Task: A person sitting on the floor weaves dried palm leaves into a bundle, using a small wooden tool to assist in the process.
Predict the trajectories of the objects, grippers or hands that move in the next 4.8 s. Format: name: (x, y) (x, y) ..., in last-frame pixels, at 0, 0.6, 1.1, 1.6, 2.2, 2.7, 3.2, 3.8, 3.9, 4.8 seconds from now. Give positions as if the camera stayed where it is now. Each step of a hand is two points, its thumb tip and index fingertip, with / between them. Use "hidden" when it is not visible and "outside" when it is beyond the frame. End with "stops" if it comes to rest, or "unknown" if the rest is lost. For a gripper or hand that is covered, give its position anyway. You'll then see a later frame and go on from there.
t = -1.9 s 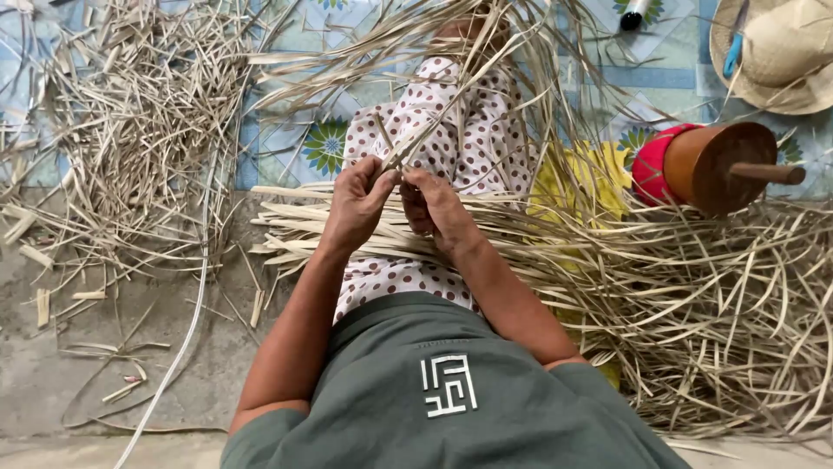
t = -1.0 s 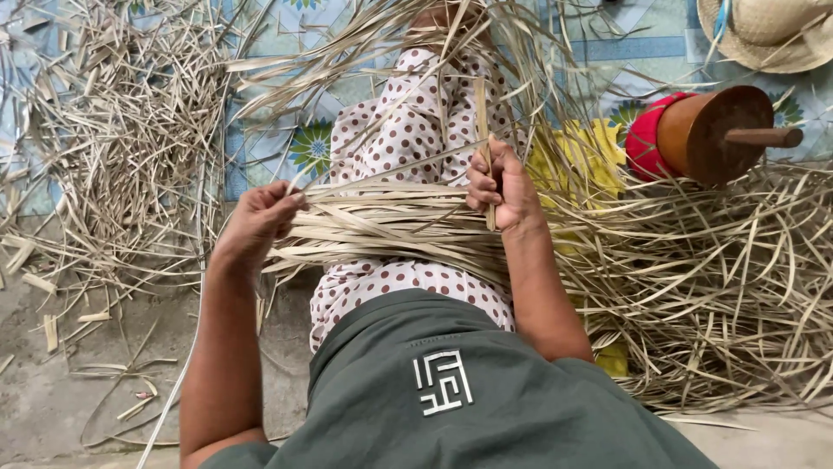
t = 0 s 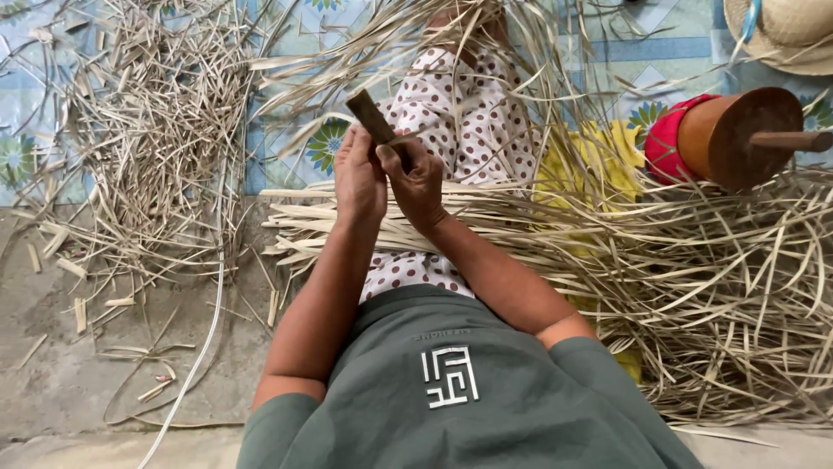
flat wooden scraping tool: (383, 133) (435, 160) (450, 119) (452, 146) (441, 129) (457, 147) (431, 134) (446, 144) (440, 137) (462, 153)
long dried palm leaf strip: (397, 138) (362, 134) (436, 128) (396, 134) (429, 131) (370, 125) (421, 140) (385, 129) (402, 130) (365, 138)
left hand: (361, 119)/(369, 126) (261, 66)/(276, 75) (357, 123)/(402, 115) (310, 103)/(325, 110) (329, 118)/(359, 113) (255, 105)/(268, 115) (374, 135)/(393, 138) (277, 120)/(316, 116) (366, 130)/(388, 131) (230, 133)/(245, 135)
right hand: (381, 146)/(387, 159) (432, 174)/(426, 197) (447, 126)/(445, 153) (455, 148)/(444, 179) (437, 124)/(431, 149) (465, 138)/(451, 169) (429, 138)/(417, 153) (456, 136)/(440, 168) (445, 134)/(432, 163) (472, 141)/(460, 173)

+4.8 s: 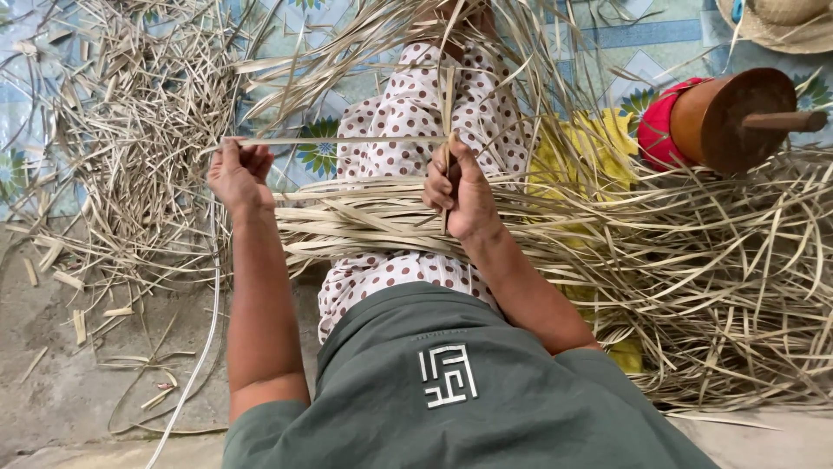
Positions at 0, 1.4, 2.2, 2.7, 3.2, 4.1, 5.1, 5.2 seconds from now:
flat wooden scraping tool: (448, 150) (422, 105) (594, 76) (624, 68) (740, 149) (648, 148) (461, 108) (434, 95)
long dried palm leaf strip: (351, 139) (366, 119) (400, 98) (423, 106) (426, 139) (443, 147) (415, 126) (413, 132)
left hand: (217, 141)/(233, 142) (288, 139)/(303, 135) (226, 131)/(242, 127) (271, 127)/(281, 124) (324, 122)/(335, 122) (297, 147)/(303, 152) (380, 160)/(386, 148) (391, 153)/(392, 146)
right hand: (457, 137)/(447, 169) (424, 118)/(411, 97) (581, 92)/(558, 85) (580, 88)/(571, 76) (807, 133)/(791, 141) (626, 154)/(618, 163) (463, 131)/(456, 132) (432, 120)/(425, 116)

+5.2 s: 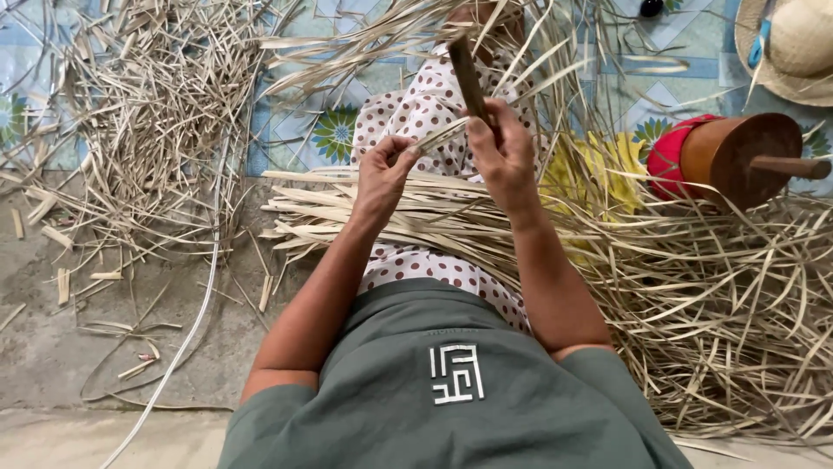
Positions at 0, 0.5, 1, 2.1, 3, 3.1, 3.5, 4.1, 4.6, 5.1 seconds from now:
flat wooden scraping tool: (475, 98) (477, 114) (446, 127) (534, 173) (414, 124) (408, 128) (399, 147) (482, 155) (439, 122) (451, 154)
long dried palm leaf strip: (445, 132) (438, 113) (452, 131) (438, 151) (418, 130) (418, 132) (406, 157) (377, 97) (448, 126) (403, 122)
left hand: (417, 150)/(418, 144) (415, 145)/(414, 133) (429, 148)/(433, 147) (323, 150)/(327, 164) (408, 138)/(416, 135) (398, 134)/(407, 133) (357, 92)/(368, 100) (239, 23)/(252, 22) (385, 105)/(413, 112) (339, 73)/(349, 81)
right hand: (471, 122)/(462, 117) (482, 126)/(479, 117) (446, 139)/(442, 156) (552, 155)/(536, 189) (407, 135)/(406, 155) (404, 139)/(404, 154) (398, 163)/(392, 177) (487, 163)/(470, 193) (431, 133)/(429, 151) (452, 157)/(442, 184)

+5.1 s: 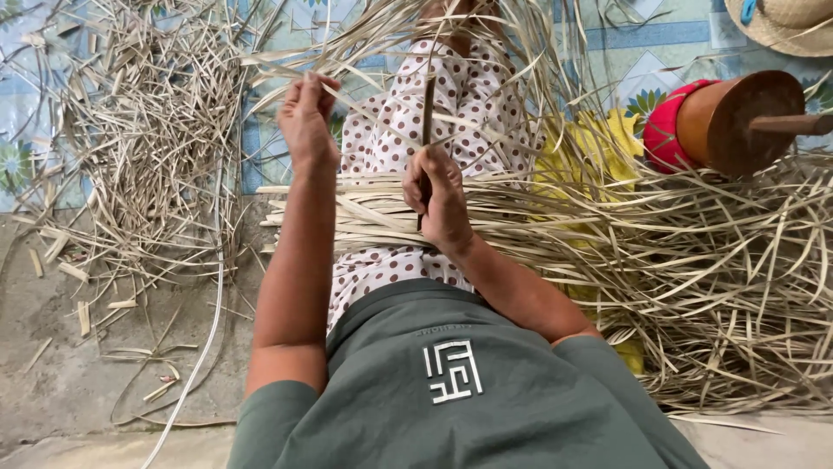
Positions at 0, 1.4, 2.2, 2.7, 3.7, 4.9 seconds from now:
flat wooden scraping tool: (426, 150) (427, 163) (413, 129) (419, 161) (435, 159) (416, 146)
long dried palm leaf strip: (377, 122) (357, 132) (420, 119) (360, 143) (411, 159) (404, 164)
left hand: (311, 80)/(321, 87) (273, 89)/(285, 96) (389, 136)/(400, 135) (275, 111)/(284, 116) (390, 164)/(394, 172) (396, 178)/(402, 161)
right hand: (427, 153)/(420, 180) (427, 173)/(417, 195) (410, 143)/(408, 157) (420, 162)/(415, 191) (440, 154)/(434, 181) (422, 157)/(422, 181)

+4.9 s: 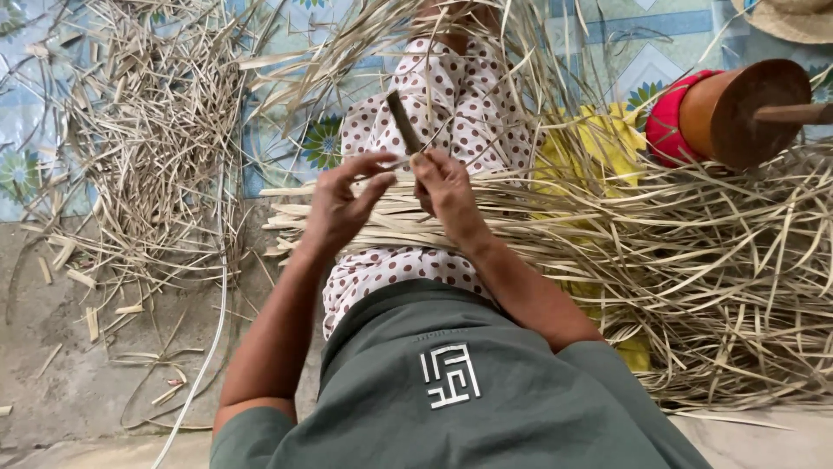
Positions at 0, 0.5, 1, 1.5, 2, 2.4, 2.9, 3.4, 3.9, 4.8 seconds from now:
flat wooden scraping tool: (413, 143) (430, 158) (443, 157) (650, 91) (496, 86) (448, 147) (463, 147) (484, 137) (445, 161) (466, 163)
long dried palm leaf strip: (401, 162) (387, 165) (399, 165) (425, 173) (431, 141) (420, 154) (425, 165) (423, 177) (418, 173) (428, 180)
left hand: (392, 176)/(398, 159) (338, 182)/(343, 188) (360, 183)/(368, 186) (249, 185)/(258, 191) (395, 178)/(408, 179) (404, 168)/(418, 173) (414, 185)/(422, 192) (398, 215)/(409, 222) (403, 188)/(417, 198) (418, 202)/(422, 213)
right hand: (418, 154)/(419, 179) (434, 149)/(430, 182) (447, 144)/(442, 177) (674, 87)/(637, 107) (466, 99)/(454, 112) (413, 160)/(411, 156) (429, 158)/(426, 159) (449, 140)/(448, 142) (409, 180)/(409, 178) (433, 169)/(433, 171)

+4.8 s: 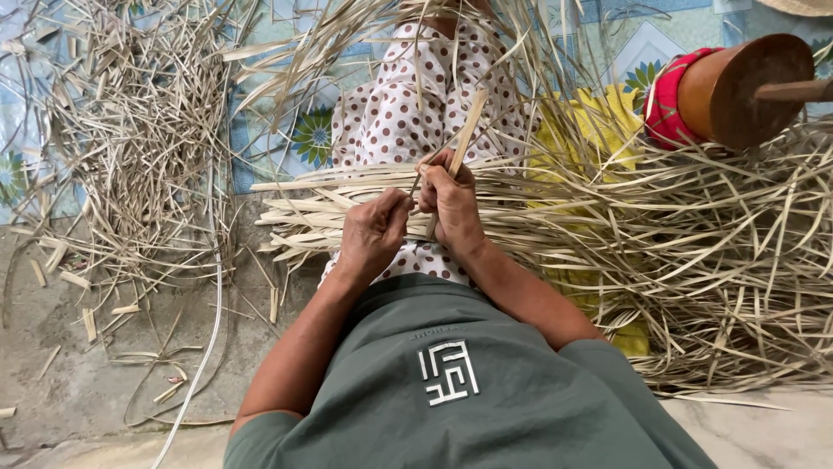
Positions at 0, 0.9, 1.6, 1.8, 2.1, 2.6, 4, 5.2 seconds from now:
flat wooden scraping tool: (457, 159) (499, 135) (482, 150) (501, 132) (543, 91) (404, 172) (492, 81) (417, 150)
long dried palm leaf strip: (418, 179) (429, 187) (436, 165) (437, 169) (443, 157) (412, 155) (383, 151) (388, 148)
left hand: (409, 202)/(413, 212) (395, 242)/(401, 254) (426, 180)/(433, 189) (409, 206)/(417, 214) (389, 208)/(399, 213) (394, 184)/(402, 189) (356, 201)/(361, 201) (361, 206)/(369, 203)
right hand: (423, 166)/(424, 169) (465, 135)/(471, 141) (446, 152)/(447, 155) (465, 130)/(467, 135) (516, 89)/(517, 94) (399, 176)/(415, 200) (489, 91)/(489, 60) (431, 176)/(411, 161)

